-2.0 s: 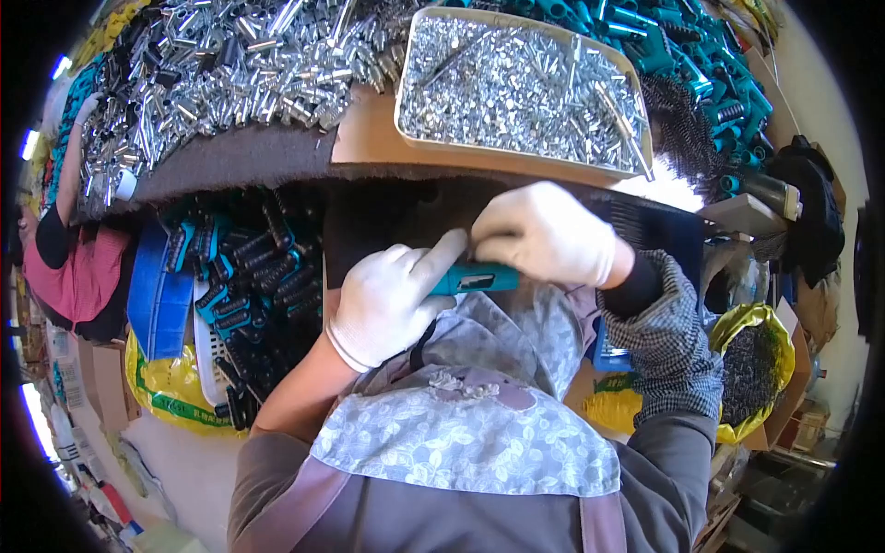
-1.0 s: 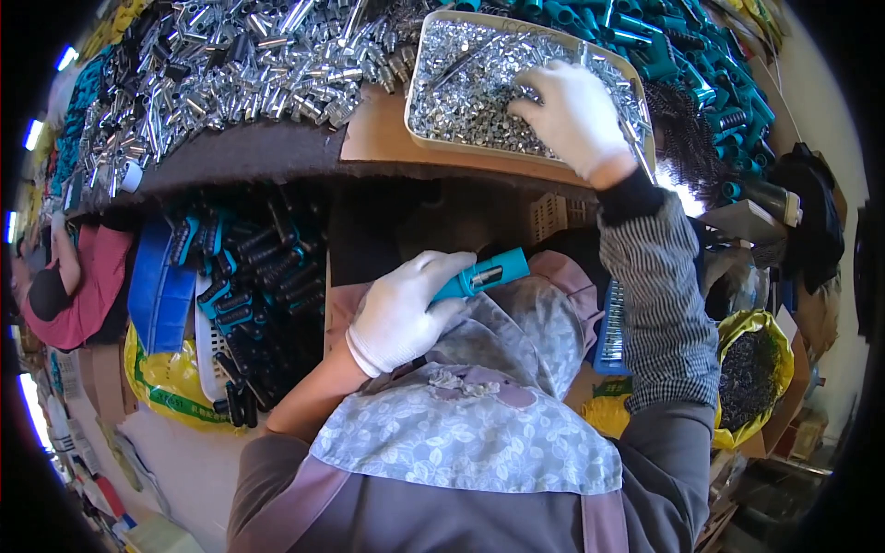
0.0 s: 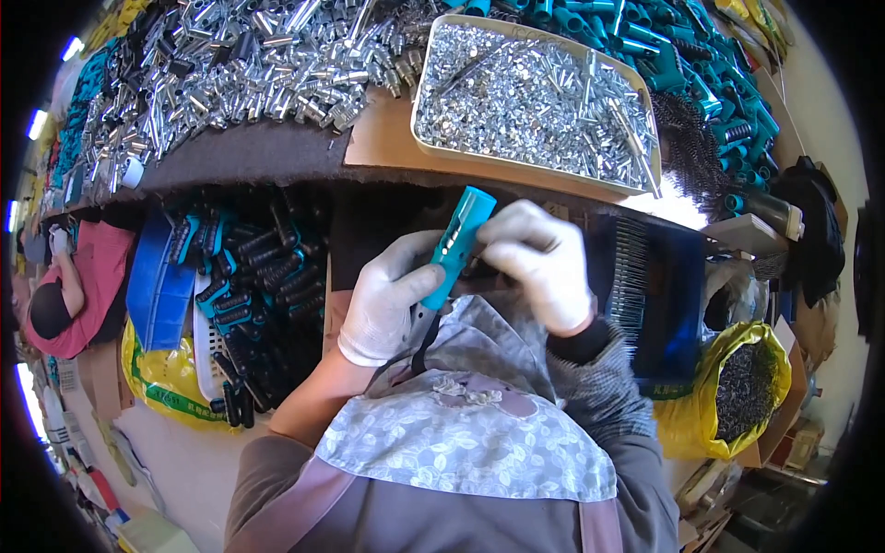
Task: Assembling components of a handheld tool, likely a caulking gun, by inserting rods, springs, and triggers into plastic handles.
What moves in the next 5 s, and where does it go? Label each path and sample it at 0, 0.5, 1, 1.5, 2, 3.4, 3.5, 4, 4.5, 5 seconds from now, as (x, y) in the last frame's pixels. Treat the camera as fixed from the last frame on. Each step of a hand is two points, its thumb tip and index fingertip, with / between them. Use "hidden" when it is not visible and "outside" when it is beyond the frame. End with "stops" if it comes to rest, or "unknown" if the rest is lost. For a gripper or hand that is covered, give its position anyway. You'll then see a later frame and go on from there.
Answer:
teal slotted barrel housing with metal tube: (456, 249) (459, 259) (468, 261) (420, 238) (406, 228) (492, 307) (495, 306) (499, 303) (471, 253) (489, 274)
black ribbed grip sleeve: hidden hidden outside outside outside (492, 305) (495, 305) (499, 302) (470, 252) (488, 273)
left hand: (443, 272)/(448, 243) (445, 286)/(450, 252) (440, 280)/(469, 258) (403, 250)/(428, 243) (385, 244)/(409, 234) (499, 339)/(501, 285) (502, 339)/(504, 285) (503, 333)/(507, 279) (489, 284)/(477, 236) (483, 308)/(491, 246)
right hand: (489, 254)/(480, 240) (466, 272)/(469, 260) (493, 270)/(498, 238) outside outside (666, 168)/(662, 158) (654, 163)/(651, 152) (610, 98)/(617, 91) (552, 241)/(532, 234) (547, 242)/(532, 227)

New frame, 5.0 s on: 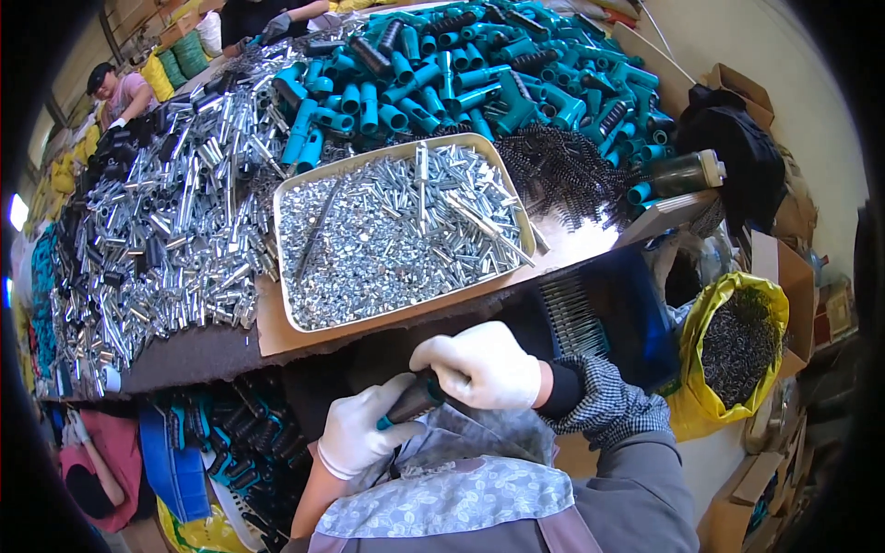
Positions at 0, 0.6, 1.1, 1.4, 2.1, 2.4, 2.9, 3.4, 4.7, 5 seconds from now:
teal slotted barrel housing with metal tube: (411, 402) (417, 385) (394, 388) (411, 394) (369, 423) (363, 434) (377, 458) (376, 459) (375, 471) (381, 466)
black ribbed grip sleeve: (411, 401) (416, 385) (393, 389) (410, 394) (370, 420) (365, 430) (383, 455) (382, 457) (385, 469) (389, 464)
long black coil spring: (435, 379) (452, 360) (418, 356) (442, 364) (399, 383) (394, 401) hidden hidden hidden hidden
teal and black pistol-grip handle: hidden hidden hidden (531, 80) (464, 354) (451, 363) (445, 441) (440, 437) (440, 459) (442, 451)
left hand: (418, 431)/(402, 378) (436, 407)/(409, 358) (414, 409)/(388, 362) (427, 419)/(404, 369) (388, 446)/(356, 398) (378, 454)/(349, 410) (385, 483)/(385, 440) (384, 491)/(386, 438) (382, 476)/(378, 459) (381, 470)/(379, 456)
right hand: (438, 367)/(419, 361) (489, 259)/(472, 231) (563, 75)/(579, 75) (531, 97)/(535, 93) (490, 390)/(477, 337) (480, 394)/(461, 358) (445, 439)/(411, 434) (443, 463)/(412, 435) (419, 419)/(381, 405) (416, 392)/(386, 390)

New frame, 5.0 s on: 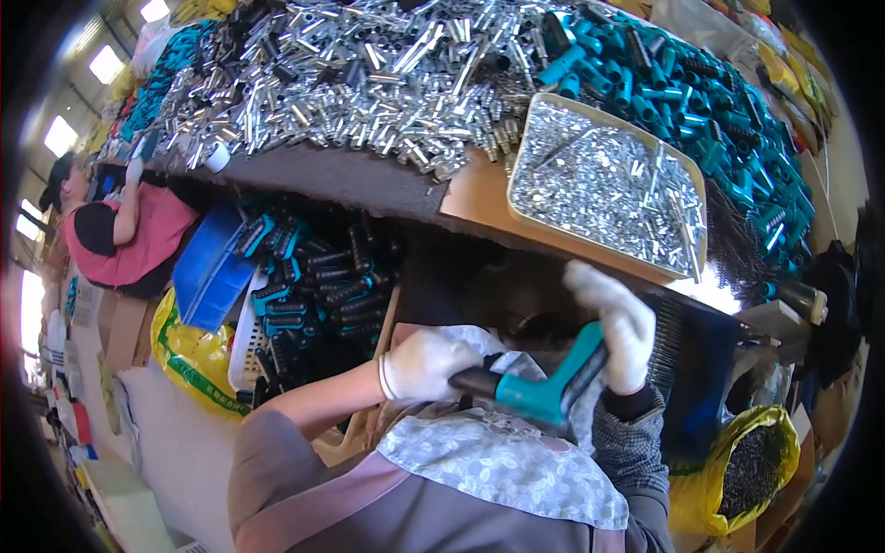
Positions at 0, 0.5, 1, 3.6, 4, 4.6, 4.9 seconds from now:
teal slotted barrel housing with metal tube: (467, 379) (476, 341) (521, 325) (536, 330) hidden hidden hidden
black ribbed grip sleeve: (476, 382) (489, 352) (520, 351) (514, 338) hidden hidden hidden
teal and black pistol-grip handle: (560, 388) (538, 391) (521, 388) (472, 351) (530, 339) (519, 323) (521, 335)
left hand: (464, 383)/(473, 369) (468, 330)/(478, 319) (360, 121)/(371, 109) (466, 381)/(493, 330) (518, 356)/(531, 324) (518, 338)/(514, 312) (521, 351)/(516, 331)
right hand: (610, 315)/(575, 302) (511, 326)/(478, 339) (514, 315)/(499, 286) (604, 307)/(587, 292) (514, 344)/(514, 344) (494, 333)/(487, 338) (493, 325)/(487, 331)

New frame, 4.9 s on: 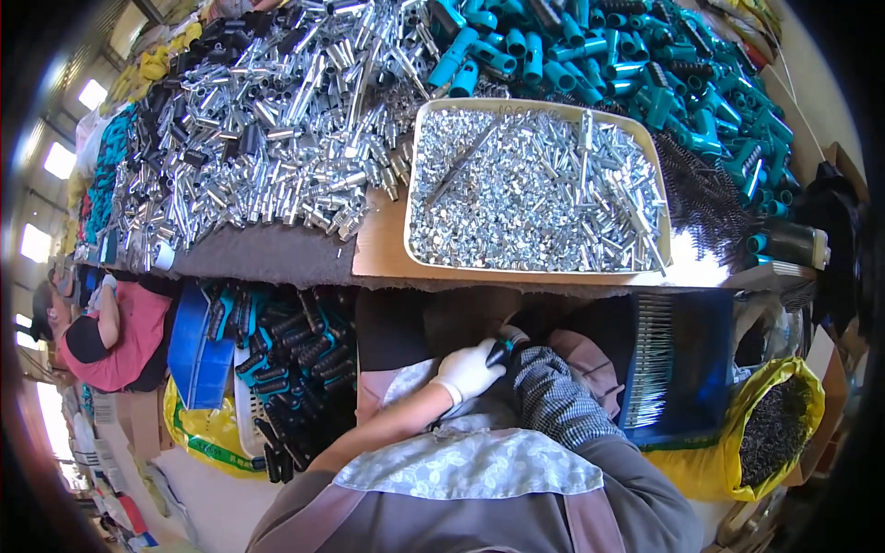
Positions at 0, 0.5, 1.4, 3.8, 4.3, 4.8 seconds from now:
teal and black pistol-grip handle: (499, 351) (492, 360) (431, 348) hidden hidden hidden
slotted steel outer tube: hidden hidden hidden (272, 111) (354, 279) (407, 365)
steel inner cylinder: hidden hidden hidden (357, 72) (378, 287) (419, 356)
left hand: (502, 368)/(494, 348) (498, 370)/(488, 358) (423, 376)/(423, 339) (296, 131)/(301, 128) (362, 300)/(353, 264) (421, 385)/(415, 353)
right hand: (487, 327)/(482, 334) (484, 323)/(482, 318) (549, 313)/(538, 308) (373, 94)/(376, 93) (397, 286)/(405, 267) (423, 377)/(452, 344)

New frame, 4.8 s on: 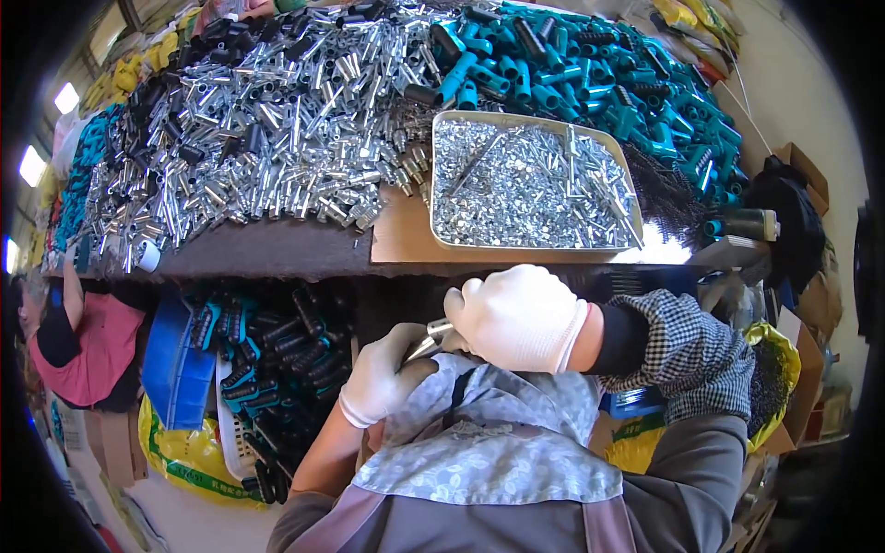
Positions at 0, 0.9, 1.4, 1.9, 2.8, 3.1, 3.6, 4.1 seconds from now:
slotted steel outer tube: (419, 348) (455, 341) (476, 330) (491, 365) (495, 376) (488, 378) (466, 337) (455, 342)
steel inner cylinder: (441, 328) (460, 338) (523, 344) (522, 365) (512, 368) (506, 371) (481, 318) (472, 323)
short coil spring: hidden hidden (558, 347) (539, 365) (521, 363) (517, 365) (490, 307) (483, 311)
thin steel pin rod: hidden hidden hidden hidden hidden (641, 340) (513, 360) (501, 361)
left hand: (435, 366)/(424, 337) (483, 359)/(467, 329) (465, 330)/(437, 290) (486, 378)/(493, 349) (497, 389)/(492, 366) (489, 393)/(487, 370) (473, 358)/(460, 332) (461, 359)/(450, 333)
right hand: (446, 347)/(470, 313) (594, 242)/(607, 225) (569, 352)/(555, 344) (539, 362)/(517, 357) (620, 359)/(620, 352) (636, 342)/(641, 338) (520, 367)/(505, 351) (506, 365)/(501, 356)

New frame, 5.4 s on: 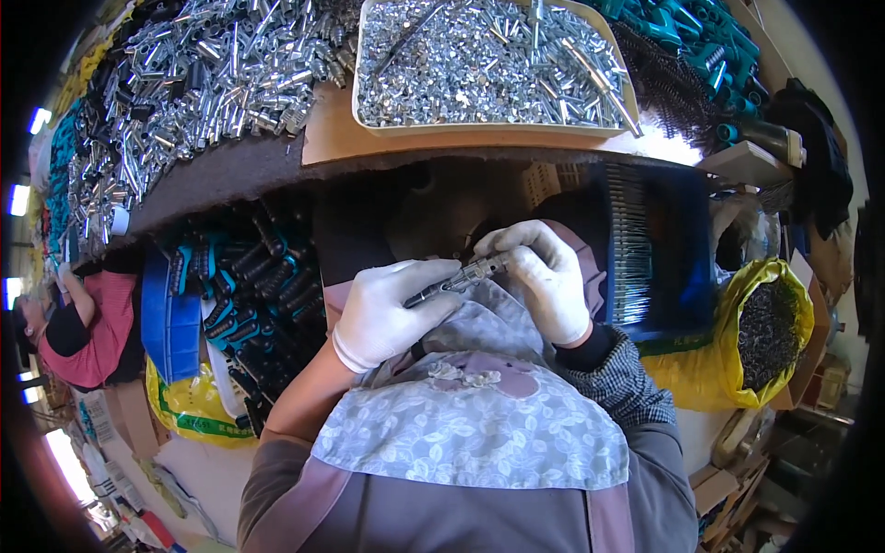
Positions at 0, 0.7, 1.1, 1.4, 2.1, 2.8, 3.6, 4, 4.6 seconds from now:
slotted steel outer tube: (445, 286) (455, 279) (451, 281) (440, 281) (448, 275) (426, 249) (413, 255) (429, 294) (419, 317)
steel inner cylinder: (477, 271) (476, 267) (473, 269) (465, 267) (469, 264) (449, 233) (439, 239) (457, 285) hidden
teal barrel housing: hidden hidden hidden hidden hidden (570, 5) (534, 228) (524, 268) (471, 304)
left hand: (451, 304)/(450, 271) (457, 295)/(455, 270) (443, 292)/(448, 270) (438, 290)/(440, 267) (451, 290)/(448, 268) (430, 265)/(427, 242) (414, 277)/(407, 243) (428, 313)/(431, 285) (452, 333)/(459, 282)
right hand: (509, 254)/(493, 243) (496, 251)/(477, 244) (530, 249)/(526, 243) (660, 258)/(660, 260) (594, 19)/(589, 17) outside (548, 242)/(541, 209) (533, 284)/(530, 254) (476, 307)/(458, 278)

